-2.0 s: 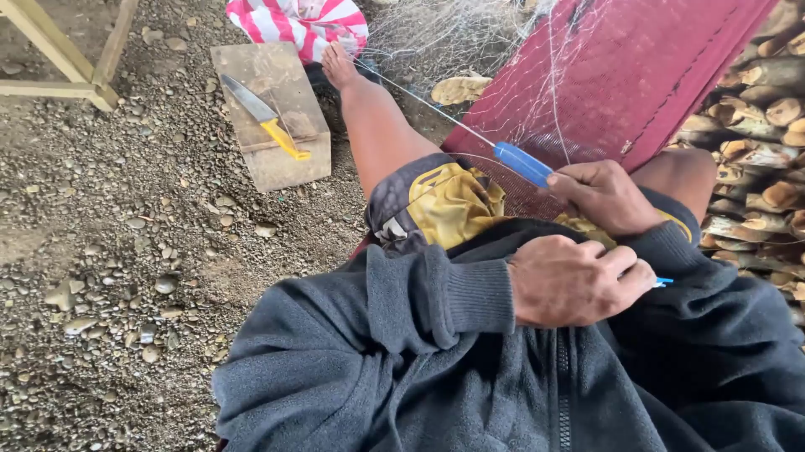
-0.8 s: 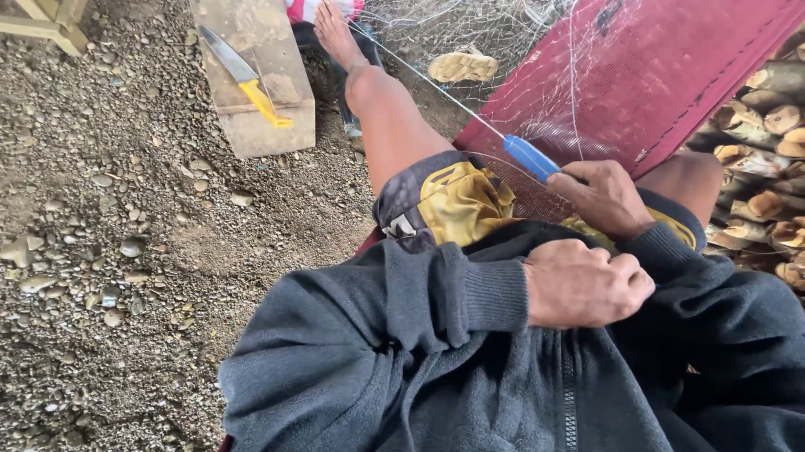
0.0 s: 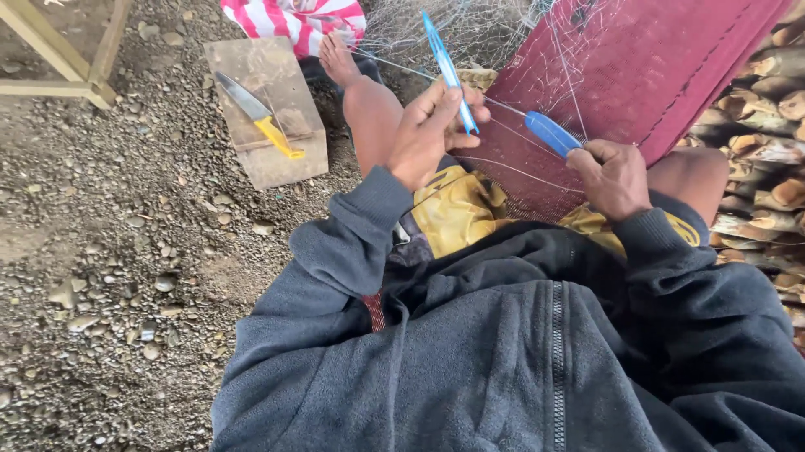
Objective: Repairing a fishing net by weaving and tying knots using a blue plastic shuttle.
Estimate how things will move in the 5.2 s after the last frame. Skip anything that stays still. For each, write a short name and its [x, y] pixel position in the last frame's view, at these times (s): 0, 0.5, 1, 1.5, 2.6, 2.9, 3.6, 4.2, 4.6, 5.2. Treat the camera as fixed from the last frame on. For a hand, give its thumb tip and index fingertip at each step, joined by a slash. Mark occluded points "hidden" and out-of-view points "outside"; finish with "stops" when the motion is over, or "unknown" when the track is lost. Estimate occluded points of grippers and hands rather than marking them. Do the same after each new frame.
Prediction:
thin blue plastic netting shuttle: [449, 73] [369, 134] [496, 140] [561, 100] [597, 64] [579, 22] [509, 49] outside outside [599, 32]
blue oblong net float: [555, 134] [566, 115] [535, 126] [532, 131] [548, 142] [551, 143] [538, 139] [537, 145] [561, 85] [568, 40]
clear fishing net with white edge cord: [491, 44] [479, 23] [476, 12] [520, 15] [477, 41] [459, 32] [446, 28] [491, 18] [545, 13] outside
left hand: [463, 94]/[477, 99] [346, 139]/[365, 147] [474, 148]/[486, 134] [572, 121]/[557, 85] outside/[620, 45] [604, 25]/[582, 63] [540, 13]/[564, 37] outside/[557, 10] outside [589, 12]/[596, 9]
right hand: [573, 154]/[575, 172] [586, 133]/[604, 155] [559, 146]/[570, 158] [546, 160]/[557, 161] [572, 157]/[562, 175] [574, 152]/[564, 170] [553, 162]/[570, 177] [556, 157]/[568, 153] [584, 106]/[586, 114] [588, 69]/[603, 82]

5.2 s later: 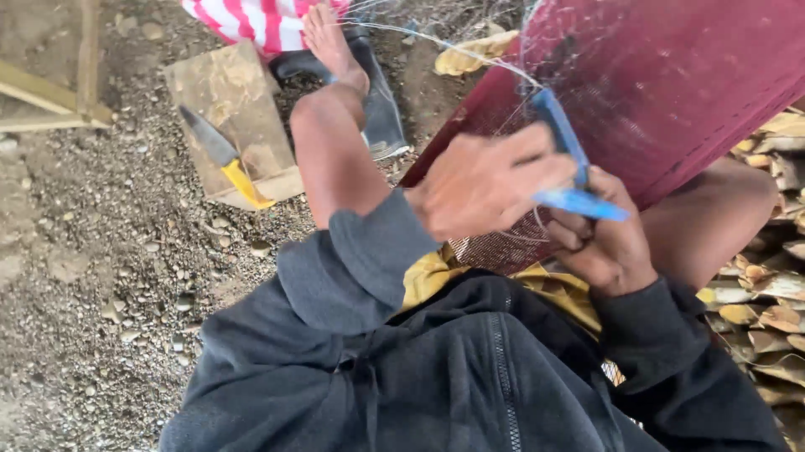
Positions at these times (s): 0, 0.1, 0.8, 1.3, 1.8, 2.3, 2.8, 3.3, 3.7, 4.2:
thin blue plastic netting shuttle: [566, 201] [545, 200] [536, 171] [551, 166] [466, 156] [607, 136] [757, 108] [583, 329] [421, 353] [423, 292]
blue oblong net float: [561, 134] [559, 133] [565, 150] [566, 158] [562, 167] [485, 159] [515, 157] [546, 155] [543, 152] [548, 161]
clear fishing net with white edge cord: [509, 38] [514, 34] [539, 35] [547, 45] [547, 38] [525, 57] [519, 46] [514, 9] [532, 20] [532, 27]
left hand: [557, 168]/[569, 162] [547, 190]/[562, 173] [550, 155]/[573, 147] [588, 162]/[594, 172] [495, 136]/[504, 129] [592, 140]/[596, 161] [759, 115]/[730, 120] [548, 317]/[564, 318] [433, 334]/[459, 315] [440, 288]/[451, 270]
right hand: [582, 178]/[597, 202] [587, 169]/[582, 195] [595, 185]/[569, 194] [594, 185]/[580, 197] [585, 194]/[590, 190] [542, 213]/[556, 218] [546, 209]/[572, 241] [573, 187]/[568, 201] [575, 186]/[585, 209] [585, 191]/[594, 211]

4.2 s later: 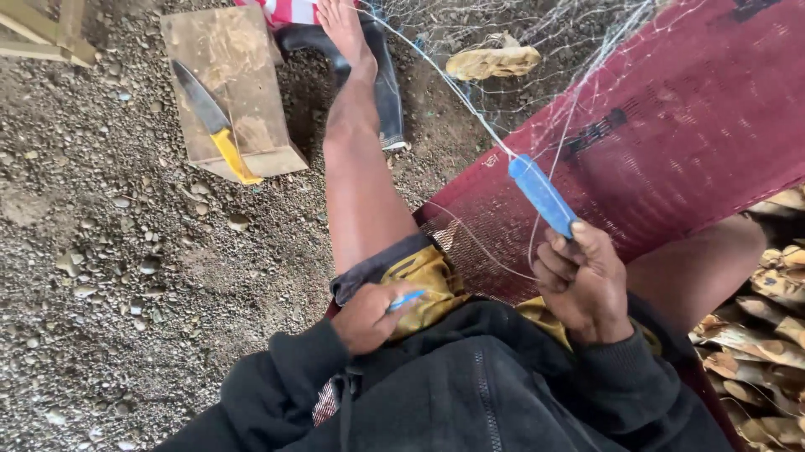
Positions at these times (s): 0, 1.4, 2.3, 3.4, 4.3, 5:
thin blue plastic netting shuttle: [402, 301] [423, 224] [673, 285] [454, 345] [482, 176] [391, 195]
blue oblong net float: [545, 196] [463, 219] [478, 198] [510, 199] [487, 211] [471, 218]
clear fishing net with white edge cord: [553, 63] [522, 87] [518, 92] [548, 84] [533, 59] [526, 83]
left hand: [420, 299]/[433, 283] [410, 228]/[436, 211] [672, 303]/[673, 309] [474, 323]/[478, 321] [465, 201]/[455, 186] [370, 201]/[384, 175]
right hand: [575, 231]/[580, 252] [480, 252]/[489, 250] [657, 232]/[665, 240] [534, 227]/[531, 241] [502, 247]/[503, 253] [484, 250]/[495, 255]

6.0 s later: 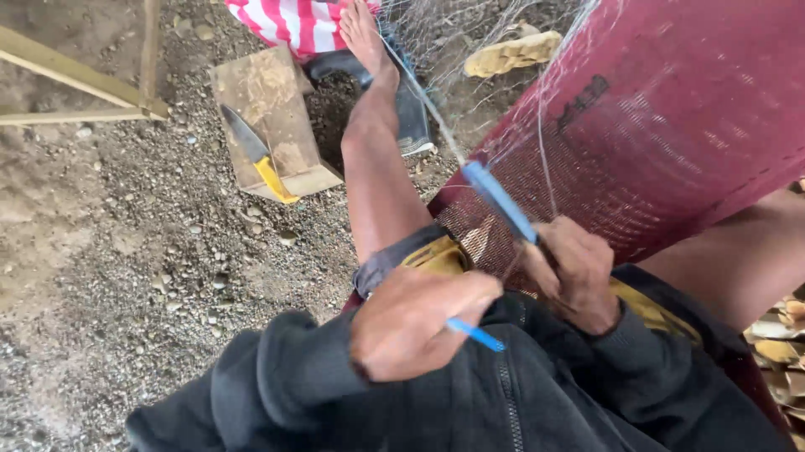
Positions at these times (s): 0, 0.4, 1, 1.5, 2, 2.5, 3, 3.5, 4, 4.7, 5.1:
thin blue plastic netting shuttle: [465, 330] [411, 315] [438, 247] [459, 194] [450, 196] [391, 258] [420, 317] [436, 278] [500, 230] [439, 193] [376, 233]
blue oblong net float: [501, 202] [476, 228] [473, 241] [472, 228] [467, 227] [454, 223] [450, 233] [468, 225] [475, 226] [460, 234] [450, 233]
clear fishing net with white edge cord: [522, 69] [498, 101] [504, 104] [510, 77] [499, 72] [502, 79] [482, 93] [500, 100] [505, 71] [496, 50] [486, 91]
left hand: [488, 303]/[499, 304] [446, 299]/[464, 291] [505, 248]/[499, 263] [437, 209]/[421, 172] [438, 197]/[448, 186] [429, 252]/[427, 220] [453, 288]/[466, 280] [475, 262]/[482, 262] [494, 250]/[498, 237] [433, 185]/[453, 175] [382, 228]/[405, 250]
right hand: [526, 241]/[529, 235] [508, 251]/[512, 272] [500, 262]/[502, 278] [492, 255]/[498, 270] [473, 256]/[484, 254] [483, 257]/[485, 250] [478, 261]/[480, 258] [497, 247]/[494, 264] [497, 261]/[502, 262] [467, 260]/[479, 253] [470, 264]/[479, 263]

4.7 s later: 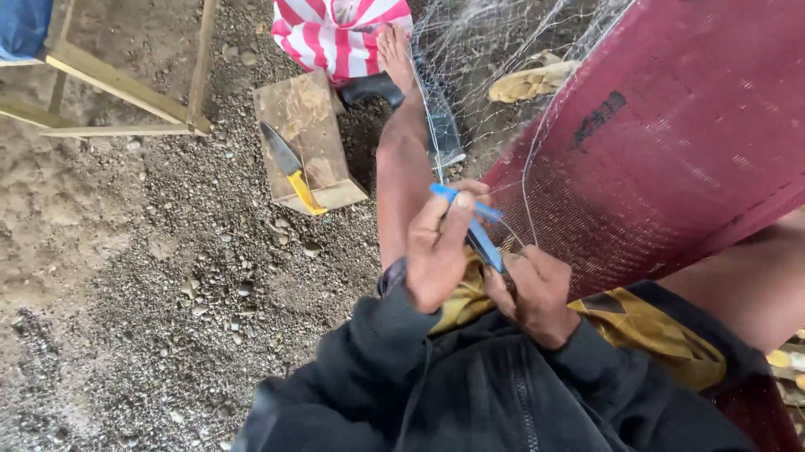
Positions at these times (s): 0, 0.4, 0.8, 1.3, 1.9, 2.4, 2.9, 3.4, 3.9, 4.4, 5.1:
thin blue plastic netting shuttle: [465, 202] [407, 235] [670, 367] [379, 256] [423, 346] [424, 282] [469, 265] [486, 270] [479, 272] [489, 282] [450, 266]
blue oblong net float: [483, 244] [473, 242] [472, 240] [490, 230] [517, 215] [517, 218] [515, 214] [522, 214] [515, 212] [529, 208] [515, 216]
clear fishing net with white edge cord: [522, 75] [512, 112] [518, 117] [518, 95] [530, 88] [532, 91] stops
left hand: [460, 194]/[479, 186] [412, 230]/[433, 252] [650, 361]/[642, 365] [405, 276]/[451, 313] [440, 356]/[455, 335] [427, 277]/[440, 310] [500, 246]/[509, 235] [518, 249]/[520, 238] [506, 248]/[515, 244] [505, 269]/[518, 258] [489, 257]/[495, 250]
right hand: [489, 268]/[500, 263] [492, 272]/[501, 272] [509, 276]/[518, 287] [518, 263]/[525, 283] [551, 248]/[538, 270] [554, 252]/[535, 268] [547, 240]/[538, 265] [556, 249]/[537, 271] [556, 241]/[539, 273] [561, 237]/[548, 261] [554, 250]/[530, 267]

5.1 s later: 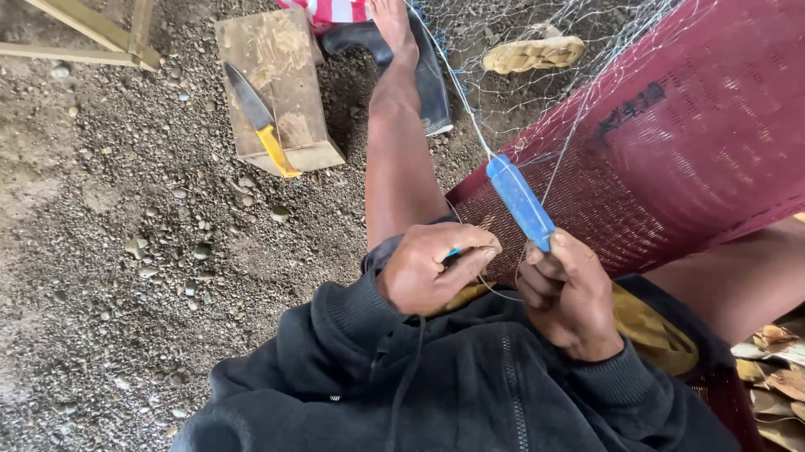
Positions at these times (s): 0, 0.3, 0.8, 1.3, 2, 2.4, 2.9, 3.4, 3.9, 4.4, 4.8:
thin blue plastic netting shuttle: [452, 254] [451, 259] [480, 216] [471, 153] [478, 154] [502, 166] [531, 189] [562, 228] [551, 346] [603, 357] [560, 159]
blue oblong net float: [521, 202] [516, 207] [526, 205] [531, 192] [536, 193] [534, 197] [530, 193] [513, 193] [511, 197] [522, 198] hidden
clear fishing net with white edge cord: [560, 69] [559, 72] [567, 72] [575, 56] [577, 51] [574, 50] [576, 45] [573, 38] [560, 47] [563, 45] [559, 34]
left hand: [496, 247]/[502, 240] [492, 255]/[500, 253] [497, 216]/[508, 199] [532, 185]/[569, 216] [508, 163]/[510, 164] [533, 173]/[533, 170] [542, 209]/[578, 193] [618, 258]/[611, 283] [599, 393]/[625, 405] [656, 429]/[628, 425] [592, 239]/[633, 218]
right hand: [559, 242]/[530, 258] [539, 246]/[527, 269] [544, 241]/[522, 255] [554, 237]/[553, 267] [552, 228]/[533, 246] [550, 229]/[534, 254] [547, 228]/[549, 263] [547, 225]/[534, 246] [534, 236]/[512, 249] [542, 244]/[520, 239] [571, 219]/[574, 237]

